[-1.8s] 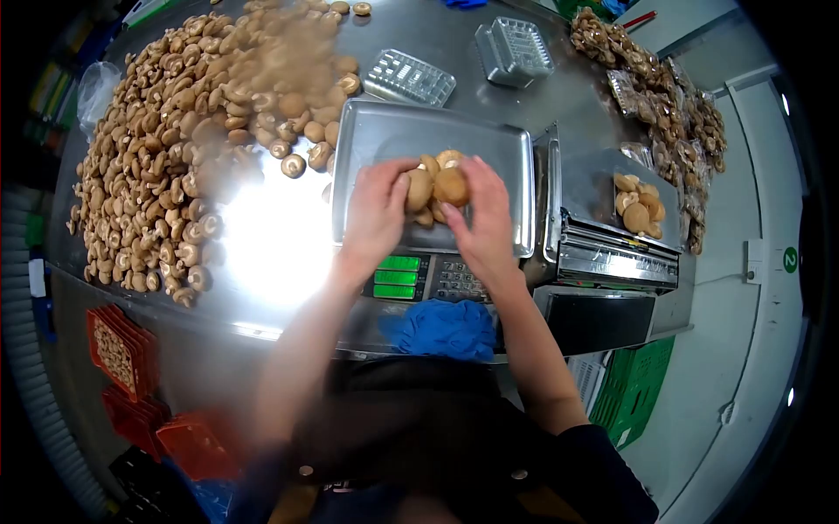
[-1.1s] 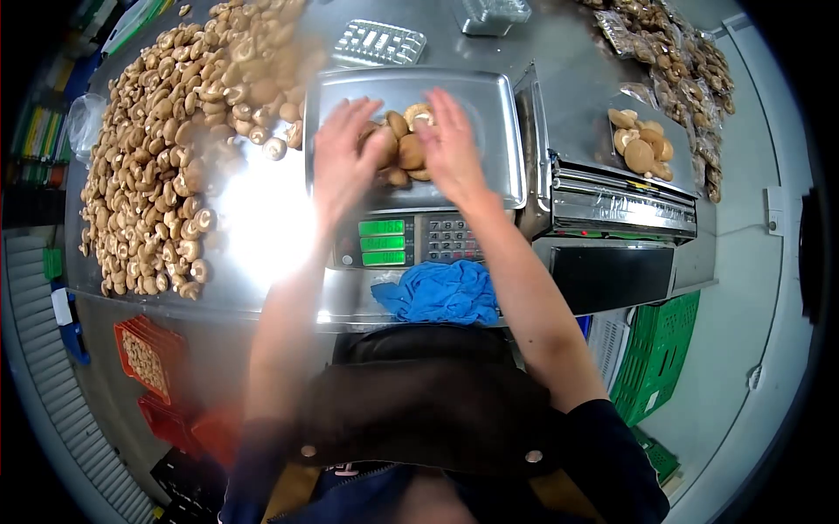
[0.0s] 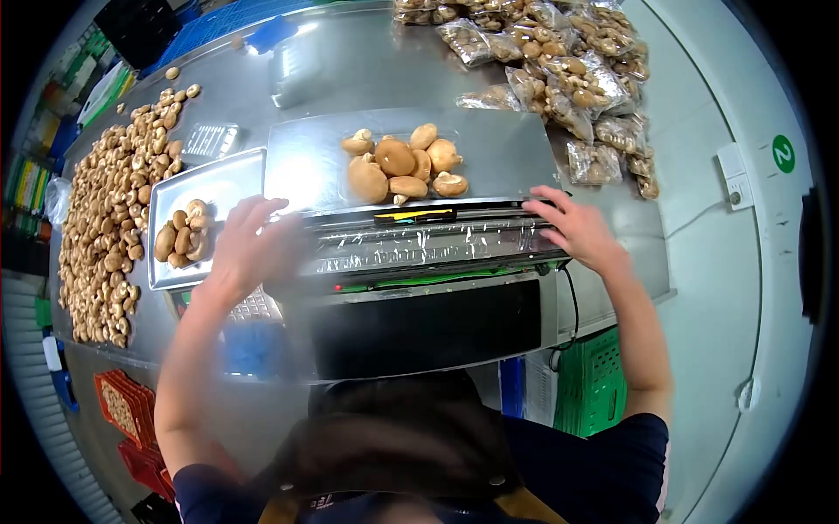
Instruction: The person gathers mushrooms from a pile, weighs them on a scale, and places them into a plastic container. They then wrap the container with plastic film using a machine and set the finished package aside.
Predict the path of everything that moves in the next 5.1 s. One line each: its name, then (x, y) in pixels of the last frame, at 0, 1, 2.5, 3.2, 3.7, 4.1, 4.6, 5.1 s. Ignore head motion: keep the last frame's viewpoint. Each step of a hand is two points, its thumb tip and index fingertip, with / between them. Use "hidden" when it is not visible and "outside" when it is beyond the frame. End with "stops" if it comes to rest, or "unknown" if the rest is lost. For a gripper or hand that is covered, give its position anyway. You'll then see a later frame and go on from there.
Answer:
clear plastic tray of mushrooms: (404, 165) (405, 182) (399, 329) (400, 404) (437, 468) (380, 408) hidden hidden
left hand: (279, 244)/(298, 214) (347, 146)/(342, 150) (305, 327)/(310, 326) (352, 393)/(354, 393) (435, 446)/(447, 430) (344, 404)/(357, 395) (162, 269)/(151, 249) (156, 262)/(151, 230)
right hand: (544, 227)/(528, 204) (468, 152)/(479, 149) (486, 298)/(483, 316) (435, 381)/(438, 389) (409, 422)/(390, 408) (411, 365)/(397, 369) (202, 224)/(212, 182) (217, 221)/(217, 172)

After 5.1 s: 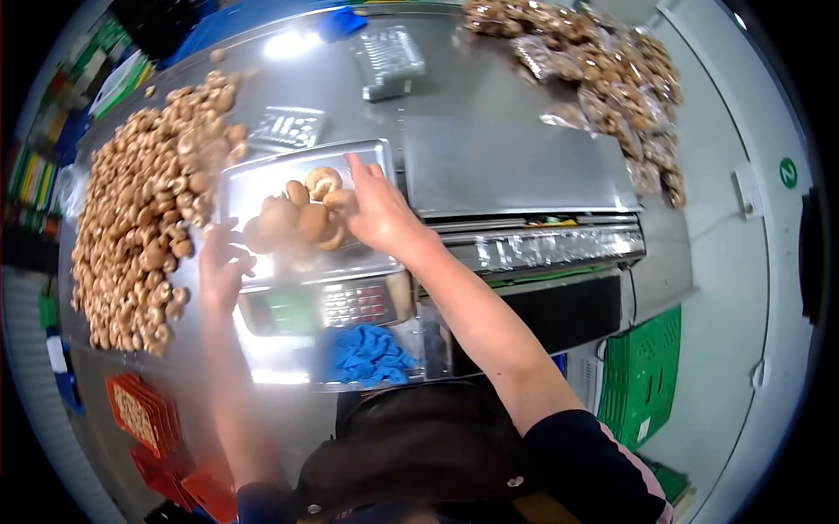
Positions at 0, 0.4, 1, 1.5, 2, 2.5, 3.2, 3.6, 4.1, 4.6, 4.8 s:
clear plastic tray of mushrooms: (299, 214) (536, 173) (576, 177) (576, 177) (609, 282) (548, 337) (580, 433) (547, 421) (425, 411) outside hidden
left hand: (253, 260)/(240, 220) (483, 191)/(467, 148) (491, 244)/(521, 224) (504, 97)/(502, 83) (557, 253)/(546, 261) (475, 323)/(470, 345) (576, 385)/(577, 379) (536, 384)/(564, 403) (391, 401)/(416, 401) (167, 328)/(162, 324) (141, 327)/(125, 334)
right hand: (359, 212)/(358, 157) (575, 189)/(578, 141) (631, 237)/(623, 225) (677, 145)/(675, 126) (644, 251)/(643, 263) (604, 299)/(601, 318) (545, 408)/(535, 415) (585, 384)/(562, 382) (477, 382)/(441, 372) (499, 50)/(483, 43) (277, 121)/(292, 98)

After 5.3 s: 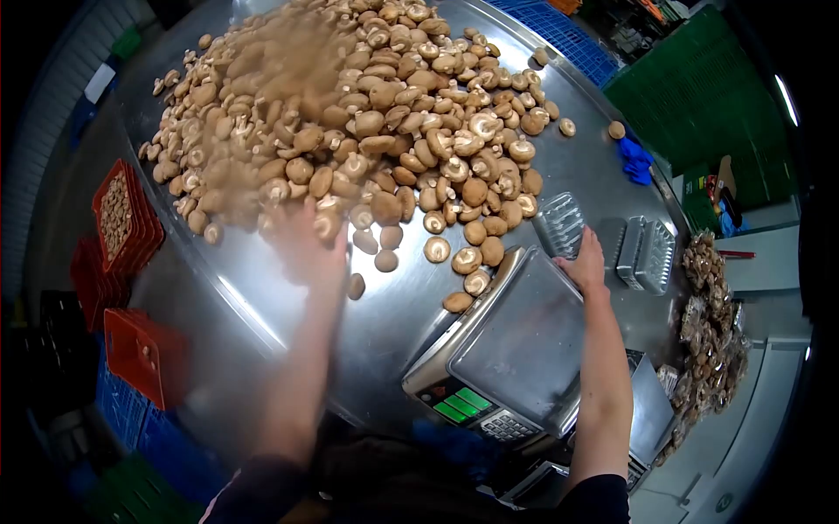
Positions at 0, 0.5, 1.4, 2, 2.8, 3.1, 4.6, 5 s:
clear plastic tray: (561, 225) (561, 226) (344, 365) (383, 222) (479, 303) (536, 351) (529, 363) (529, 363)
left hand: (342, 228)/(311, 200) (334, 265)/(287, 223) (289, 365)/(298, 367) (338, 225)/(346, 212) (424, 321)/(426, 297) (494, 361)/(503, 325) (438, 270)/(432, 238) (411, 246)/(413, 220)
right hand: (556, 262)/(587, 229) (558, 261)/(588, 230) (377, 383)/(381, 365) (423, 217)/(424, 205) (523, 353)/(534, 335) (554, 392)/(566, 379) (590, 416)/(599, 400) (559, 430)/(563, 418)

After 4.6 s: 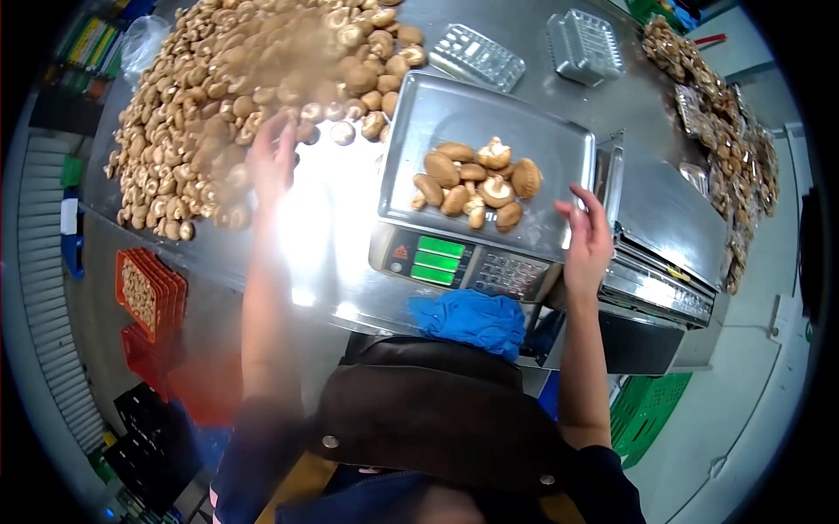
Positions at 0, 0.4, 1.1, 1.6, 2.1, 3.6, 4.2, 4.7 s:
clear plastic tray: (475, 183) (475, 183) (475, 183) (475, 183) (559, 178) (704, 234) (692, 236) (693, 237)
brown mushroom: hidden (284, 126) (469, 262) (494, 191) (580, 193) hidden hidden hidden
left hand: (304, 132)/(294, 114) (310, 138)/(296, 117) (454, 261)/(452, 204) (434, 182)/(407, 154) (524, 182)/(500, 140) (688, 246)/(706, 200) (692, 253)/(704, 208) (548, 157)/(555, 146)
right hand: (574, 210)/(576, 187) (536, 238)/(533, 220) (459, 292)/(466, 238) (534, 202)/(552, 174) (616, 213)/(637, 179) (718, 252)/(724, 230) (712, 242)/(716, 228) (698, 168)/(691, 155)

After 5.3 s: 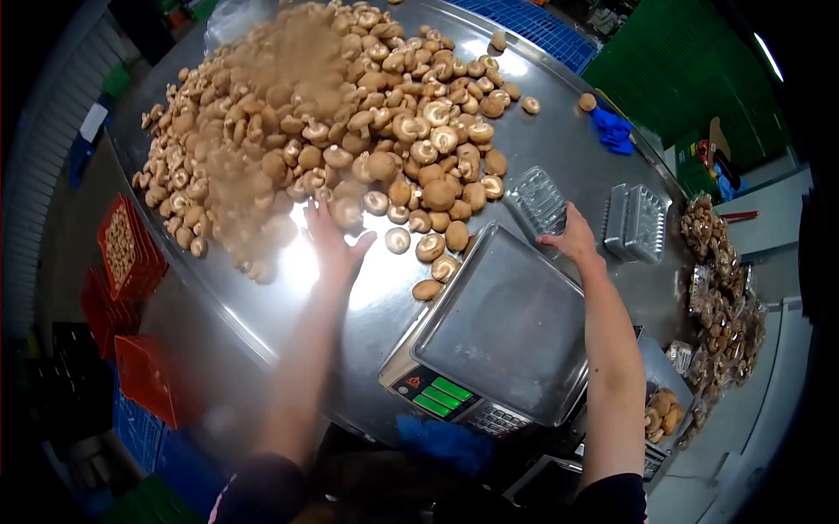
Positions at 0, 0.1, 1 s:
clear plastic tray: (539, 204) (536, 205) (304, 326)
left hand: (369, 240)/(321, 201) (369, 238)/(321, 200) (266, 315)/(267, 315)
right hand: (538, 242)/(567, 202) (537, 244)/(566, 201) (345, 313)/(342, 297)

